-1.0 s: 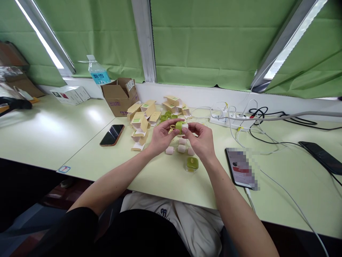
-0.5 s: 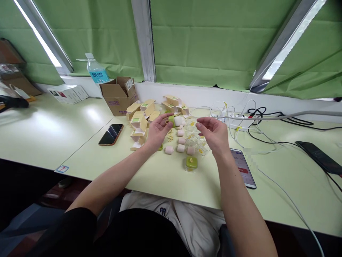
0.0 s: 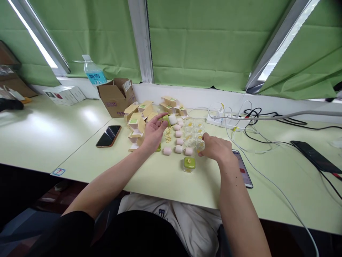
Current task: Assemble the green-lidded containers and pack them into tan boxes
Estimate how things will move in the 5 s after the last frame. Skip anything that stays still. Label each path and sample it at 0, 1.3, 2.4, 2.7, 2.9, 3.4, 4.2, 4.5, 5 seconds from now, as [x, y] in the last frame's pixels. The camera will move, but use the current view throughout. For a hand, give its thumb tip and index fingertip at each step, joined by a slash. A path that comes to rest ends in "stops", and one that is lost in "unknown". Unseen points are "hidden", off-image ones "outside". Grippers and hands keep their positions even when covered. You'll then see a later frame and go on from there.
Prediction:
green lid with pink cylinder attached: [169, 120] [179, 129] [184, 126] [190, 123] [192, 123] [174, 144] [173, 162] stops
clear plastic container: [200, 149] [186, 131] [185, 131] [190, 129] [192, 128] [175, 150] [173, 167] stops
green square lid: hidden hidden [155, 149] [155, 149] [155, 149] [155, 149] [157, 148] [155, 137] [162, 122]
left hand: [168, 120]/[167, 114] [179, 131]/[181, 123] [166, 118]/[169, 110] [133, 112]/[131, 109] [132, 125]/[133, 123] [157, 141]/[160, 138] [153, 150]/[155, 150] [155, 139]/[155, 139] [167, 121]/[160, 118]
right hand: [201, 153]/[203, 142] [181, 131]/[188, 118] [185, 127]/[186, 118] [190, 125]/[191, 116] [191, 125]/[193, 117] [178, 149]/[175, 138] [177, 162]/[173, 151] [189, 137]/[185, 140] [190, 136]/[188, 138]

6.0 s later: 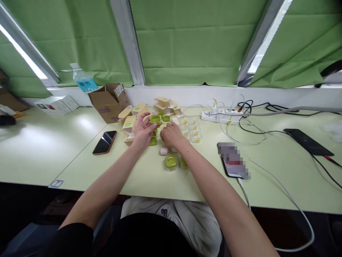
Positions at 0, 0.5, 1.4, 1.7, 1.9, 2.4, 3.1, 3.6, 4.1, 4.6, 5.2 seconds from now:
green square lid: [155, 119] [154, 119] [163, 126] [165, 127] [167, 129] [169, 132] [166, 127] stops
small yellow plastic loop: hidden [165, 134] [185, 122] [173, 127] [170, 130] [169, 128] [167, 127] hidden hidden hidden [162, 127]
left hand: [158, 124]/[149, 114] [157, 123]/[148, 114] [160, 127]/[163, 116] [162, 128]/[167, 121] [163, 129]/[168, 122] [166, 133]/[171, 125] [161, 128]/[164, 123] [162, 130]/[165, 123] [160, 130]/[163, 124] stops
right hand: [165, 138]/[163, 139] [167, 133]/[164, 134] [184, 123]/[183, 120] [175, 128]/[172, 126] [173, 130]/[170, 129] [173, 130]/[170, 131] [171, 131]/[167, 128] [171, 132]/[162, 127] [169, 132]/[160, 128] [169, 132]/[160, 130] [168, 133]/[161, 132]

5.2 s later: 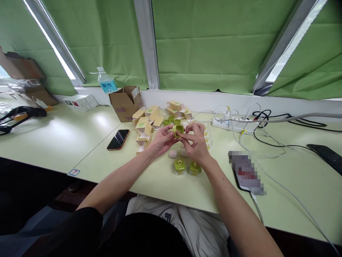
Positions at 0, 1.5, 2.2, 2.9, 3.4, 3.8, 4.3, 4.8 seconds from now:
green square lid: [179, 131] [177, 126] [169, 123] [174, 125] [178, 130] stops
small yellow plastic loop: [174, 129] [177, 126] [169, 123] hidden hidden [174, 133] stops
pale pink cylinder: [173, 153] [173, 153] [172, 153] [186, 127] [184, 132] stops
left hand: [174, 133]/[176, 128] [173, 129]/[176, 122] [168, 125]/[168, 118] [173, 127]/[174, 119] [182, 136]/[182, 125] stops
right hand: [180, 136]/[173, 135] [189, 131]/[184, 127] [172, 155]/[174, 149] [182, 129]/[187, 124] [180, 132]/[182, 131] [181, 130]/[183, 129] [181, 131]/[182, 128] [180, 130]/[180, 128]

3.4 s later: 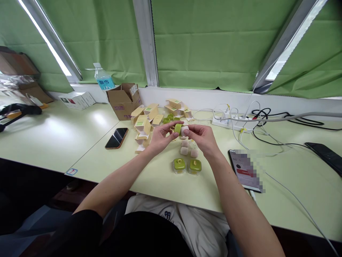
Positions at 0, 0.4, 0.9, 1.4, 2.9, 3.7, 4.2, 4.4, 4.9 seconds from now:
left hand: [182, 135]/[182, 123] [184, 136]/[182, 124] [184, 137]/[183, 125] [182, 135]/[181, 124] [180, 133]/[181, 121] [174, 126]/[179, 128] [173, 121]/[178, 132] stops
right hand: [180, 130]/[181, 129] [181, 128]/[183, 128] [181, 129]/[181, 126] [179, 128]/[179, 126] [181, 129]/[182, 126] [181, 132]/[183, 122] [177, 136]/[175, 129] stops

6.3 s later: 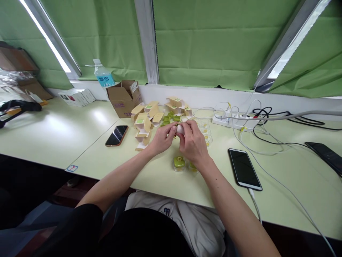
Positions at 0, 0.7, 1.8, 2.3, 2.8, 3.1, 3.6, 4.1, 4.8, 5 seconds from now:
green square lid: [177, 130] [176, 131] [176, 128] [173, 124] [172, 120] [173, 121] [175, 121] [178, 124] [184, 131] [184, 134]
small yellow plastic loop: hidden hidden hidden hidden hidden [169, 123] [169, 123] [173, 126] [180, 130] [183, 128]
pale pink cylinder: [180, 129] [179, 130] [179, 128] [177, 122] [177, 121] [178, 122] [180, 122] [183, 125] [189, 130] [190, 130]
clear plastic container: hidden hidden hidden hidden [208, 140] [206, 138] [202, 131] [190, 129] stops
left hand: [180, 127]/[181, 130] [179, 124]/[178, 127] [177, 124]/[182, 123] [173, 122]/[175, 117] [174, 125]/[171, 116] [175, 126]/[171, 116] [177, 128]/[173, 116] [179, 130]/[178, 117] [181, 134]/[186, 123] [182, 136]/[186, 127]
right hand: [180, 132]/[177, 125] [179, 131]/[177, 126] [186, 131]/[180, 121] [201, 132]/[201, 122] [213, 142]/[207, 139] [212, 142]/[207, 140] [204, 130]/[207, 129] [187, 131]/[192, 120] [185, 130]/[190, 121] [183, 132]/[187, 123]

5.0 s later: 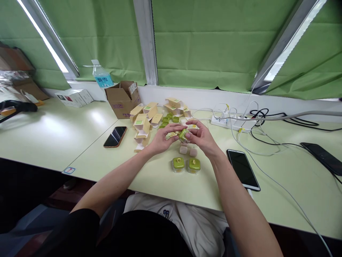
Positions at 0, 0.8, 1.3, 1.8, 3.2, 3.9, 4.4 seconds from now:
green square lid: [183, 135] [194, 123] [177, 136] [171, 148] stops
small yellow plastic loop: [182, 129] [193, 120] [176, 134] [171, 146] stops
pale pink cylinder: [189, 131] [193, 130] [178, 142] hidden hidden hidden hidden
clear plastic container: [191, 131] [194, 130] [177, 142] [171, 154] stops
green square lid: hidden hidden hidden hidden [165, 129] [167, 122] [175, 123]
left hand: [181, 137]/[186, 128] [168, 133]/[171, 131] [166, 131]/[171, 130] [165, 131]/[170, 131] [165, 133]/[166, 133] [170, 126]/[163, 115] [172, 122]/[176, 118]
right hand: [183, 133]/[186, 125] [193, 123]/[195, 118] [179, 141]/[177, 130] [175, 154]/[171, 147] [182, 138]/[178, 140] [175, 135]/[172, 135] [192, 128]/[189, 127]

